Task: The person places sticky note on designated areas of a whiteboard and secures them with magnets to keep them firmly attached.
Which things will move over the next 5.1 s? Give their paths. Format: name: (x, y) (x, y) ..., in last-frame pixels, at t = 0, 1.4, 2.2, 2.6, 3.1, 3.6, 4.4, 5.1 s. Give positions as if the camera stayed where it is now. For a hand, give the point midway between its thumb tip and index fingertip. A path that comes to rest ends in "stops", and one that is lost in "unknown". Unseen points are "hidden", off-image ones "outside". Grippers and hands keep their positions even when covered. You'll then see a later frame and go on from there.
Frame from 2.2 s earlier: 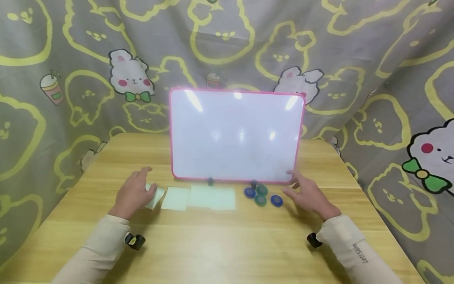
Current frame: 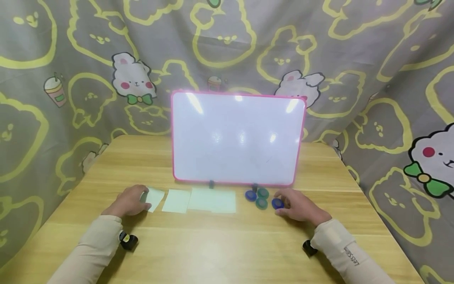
pale green sticky note: (152, 199) (153, 201) (151, 202) (152, 200) (155, 191) (156, 186) (160, 178) (165, 173)
round blue magnet: (277, 204) (278, 204) (279, 204) (279, 202) (280, 200) (281, 197) (282, 191) (280, 184)
left hand: (147, 200) (147, 200) (147, 201) (149, 194) (149, 186) (150, 182) (153, 177) (156, 171)
right hand: (277, 206) (276, 207) (278, 209) (278, 206) (278, 204) (280, 200) (282, 196) (279, 189)

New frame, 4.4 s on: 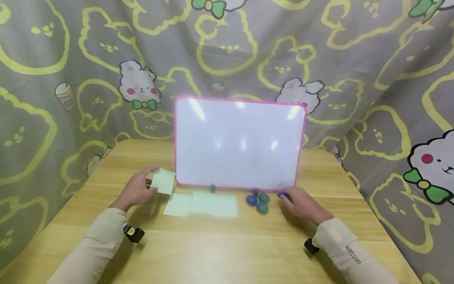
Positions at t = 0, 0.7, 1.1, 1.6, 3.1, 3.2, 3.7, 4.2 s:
pale green sticky note: (163, 181) (168, 176) (170, 173) (172, 169) (178, 162) (179, 162) (181, 159) (181, 159)
round blue magnet: (282, 195) (280, 188) (279, 186) (277, 181) (270, 170) (270, 170) (270, 165) (267, 162)
left hand: (156, 180) (159, 174) (163, 171) (165, 169) (171, 161) (172, 159) (173, 157) (174, 156)
right hand: (282, 200) (280, 193) (278, 190) (276, 186) (269, 174) (270, 173) (269, 168) (267, 165)

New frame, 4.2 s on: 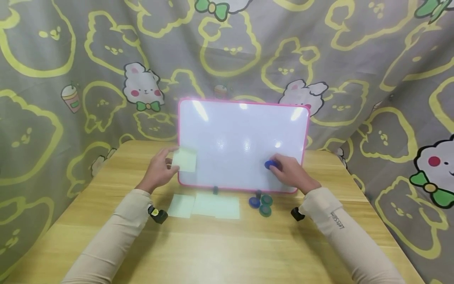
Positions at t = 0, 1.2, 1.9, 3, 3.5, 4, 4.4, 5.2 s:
pale green sticky note: (184, 160) (188, 153) (191, 148) (194, 142) (197, 138) (198, 135) (198, 133) (200, 131)
round blue magnet: (270, 164) (265, 156) (260, 151) (251, 142) (245, 138) (240, 134) (238, 133) (230, 129)
left hand: (177, 158) (181, 151) (185, 146) (186, 139) (188, 135) (190, 132) (190, 130) (191, 128)
right hand: (270, 167) (265, 158) (260, 153) (249, 142) (244, 137) (239, 135) (237, 133) (229, 129)

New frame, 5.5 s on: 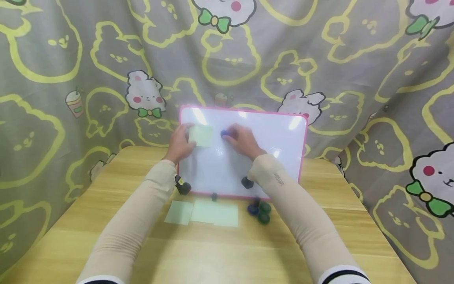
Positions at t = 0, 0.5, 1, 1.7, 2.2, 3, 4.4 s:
round blue magnet: (226, 134) (221, 133) (214, 131) (206, 125) (207, 123) (208, 121) (210, 120)
right hand: (225, 134) (222, 133) (216, 131) (209, 125) (210, 122) (211, 120) (213, 117)

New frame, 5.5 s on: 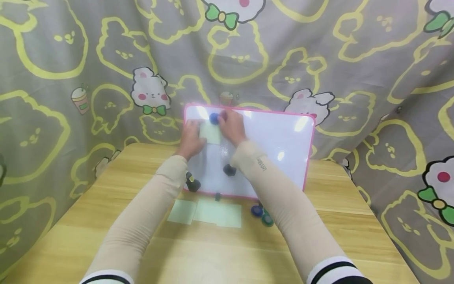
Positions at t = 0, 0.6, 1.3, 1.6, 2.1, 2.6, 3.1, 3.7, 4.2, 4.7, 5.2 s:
left hand: (202, 129) (203, 129) (203, 130) (204, 129) (205, 129) (205, 129) (203, 132) (201, 143) (197, 158) (189, 172) (186, 185)
right hand: (219, 116) (220, 116) (224, 118) (228, 119) (237, 122) (248, 127) (257, 136) (268, 153) (271, 171) (271, 190) (268, 204)

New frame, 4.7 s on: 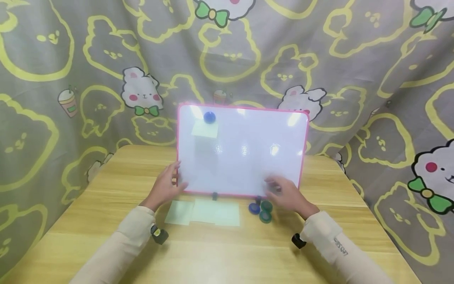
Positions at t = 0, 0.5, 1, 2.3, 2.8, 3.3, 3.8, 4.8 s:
pale green sticky note: (179, 212) (179, 212) (179, 212) (180, 214) (179, 213) (180, 212) (178, 211) (180, 200)
left hand: (184, 173) (181, 185) (180, 198) (175, 214) (172, 213) (174, 213) (172, 210) (175, 199)
right hand: (267, 188) (264, 202) (264, 210) (266, 221) (267, 221) (266, 220) (265, 220) (265, 216)

